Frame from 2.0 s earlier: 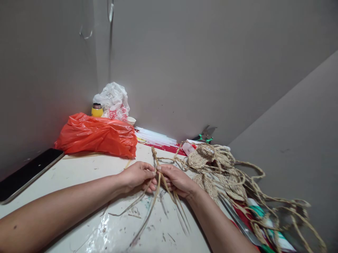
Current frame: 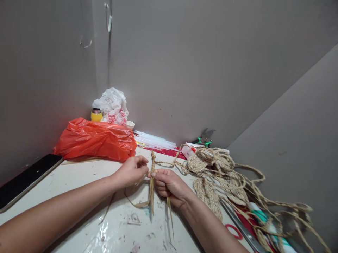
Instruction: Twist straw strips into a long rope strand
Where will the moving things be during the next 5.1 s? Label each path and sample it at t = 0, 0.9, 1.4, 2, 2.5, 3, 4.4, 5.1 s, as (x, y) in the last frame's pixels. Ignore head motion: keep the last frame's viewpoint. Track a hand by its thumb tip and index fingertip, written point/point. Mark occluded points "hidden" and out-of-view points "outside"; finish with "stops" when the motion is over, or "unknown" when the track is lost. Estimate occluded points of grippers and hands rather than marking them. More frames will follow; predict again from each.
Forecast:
left hand: (149, 168)/(150, 166) (152, 177)/(149, 182) (153, 178)/(149, 181) (155, 177)/(153, 180) (156, 178)/(152, 179) (152, 177)/(149, 177) (149, 180)/(146, 183) (151, 181)/(150, 183)
right hand: (150, 174)/(157, 179) (152, 181)/(159, 187) (157, 181)/(161, 190) (145, 223)/(148, 232) unknown

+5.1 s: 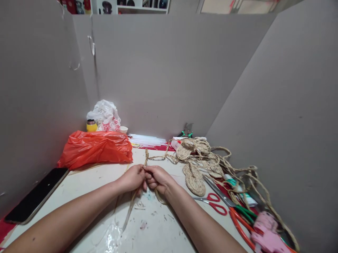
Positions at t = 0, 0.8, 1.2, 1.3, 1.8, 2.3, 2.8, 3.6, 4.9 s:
long narrow straw strip: (126, 171) (121, 185) (118, 183) (118, 185) (123, 192) (123, 192) (124, 195) (121, 197) (120, 198)
left hand: (150, 174)/(150, 176) (127, 171)/(126, 171) (131, 167)/(130, 167) (134, 168)/(134, 165) (144, 174)/(143, 178) (138, 171)/(139, 172) (148, 169)/(148, 169) (149, 172)/(146, 177) (151, 173)/(144, 174)
right hand: (143, 170)/(148, 174) (150, 169)/(150, 172) (150, 169)/(150, 172) (150, 168)/(150, 172) (149, 169)/(150, 172) (149, 168)/(150, 172) (148, 169)/(149, 173) (146, 176)/(150, 181) (144, 168)/(151, 175)

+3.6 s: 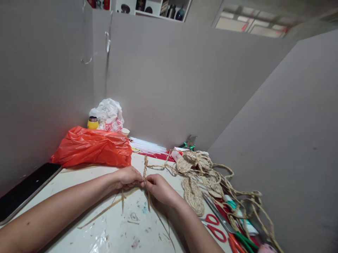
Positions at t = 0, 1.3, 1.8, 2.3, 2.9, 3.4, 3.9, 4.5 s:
braided straw rope with loose ends: (145, 179) (146, 178) (148, 180) (152, 179) (151, 179) stops
long narrow straw strip: (114, 204) (113, 206) (114, 204) (125, 194) (112, 188) (123, 206) (128, 205) (121, 209)
left hand: (147, 181)/(143, 186) (150, 182)/(141, 182) (141, 177)/(138, 180) (135, 188)/(135, 190) (136, 170)/(135, 172) (146, 182)/(145, 180) (152, 182)/(146, 181) (150, 183)/(146, 181)
right hand: (143, 184)/(146, 190) (142, 175)/(149, 184) (147, 177)/(154, 183) (153, 177)/(160, 181) (150, 179)/(157, 182) (151, 177)/(157, 181) (150, 177)/(157, 180) (150, 176)/(154, 180)

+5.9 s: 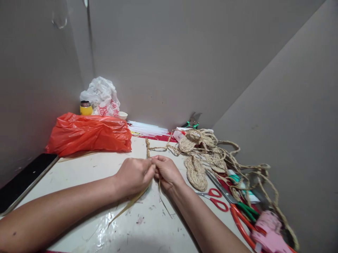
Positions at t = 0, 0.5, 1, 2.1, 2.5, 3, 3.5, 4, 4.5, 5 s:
left hand: (152, 165)/(150, 168) (151, 163)/(149, 168) (152, 160)/(149, 165) (148, 158)/(145, 161) (148, 158)/(144, 160) (148, 158)/(144, 160) (148, 159)/(146, 161) stops
right hand: (149, 159)/(154, 161) (148, 160)/(154, 158) (150, 158)/(155, 155) (156, 160)/(156, 155) (154, 175)/(153, 179) (155, 162)/(156, 169) (155, 162)/(157, 163) (152, 162)/(152, 166) (150, 163)/(151, 163) (149, 163)/(152, 165)

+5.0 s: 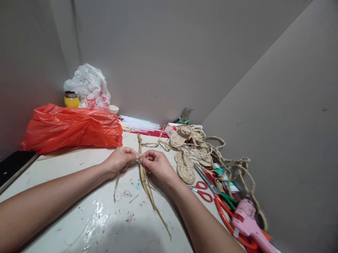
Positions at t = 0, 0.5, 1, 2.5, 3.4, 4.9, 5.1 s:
left hand: (142, 156)/(137, 158) (142, 157)/(138, 160) (140, 158)/(138, 161) (142, 157)/(141, 159) (137, 170)/(142, 166) (144, 165)/(138, 169) (143, 164)/(138, 169)
right hand: (140, 159)/(143, 161) (143, 159)/(146, 164) (136, 161)/(137, 169) (138, 157)/(141, 165) (135, 162)/(143, 167) (139, 166)/(144, 173) (140, 166)/(145, 174)

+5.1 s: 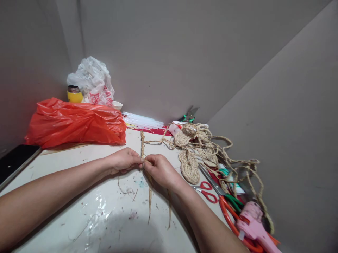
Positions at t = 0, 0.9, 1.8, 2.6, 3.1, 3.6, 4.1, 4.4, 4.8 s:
wide pale straw strip: (59, 149) (59, 149) (59, 149) (59, 149) (59, 149) (67, 153) (99, 169) (131, 181) (134, 177)
left hand: (147, 162)/(141, 167) (147, 160)/(142, 163) (142, 162)/(141, 166) (142, 203)/(130, 207) (144, 163)/(145, 170) (91, 147)/(86, 147) (108, 154)/(104, 155) (136, 166)/(129, 163) (142, 162)/(139, 163)
right hand: (143, 163)/(148, 171) (140, 181)/(147, 193) (141, 157)/(149, 170) (140, 163)/(141, 168) (142, 164)/(145, 170) (141, 165)/(145, 170) (142, 164)/(145, 169) (142, 161)/(144, 168) (144, 158)/(146, 166)

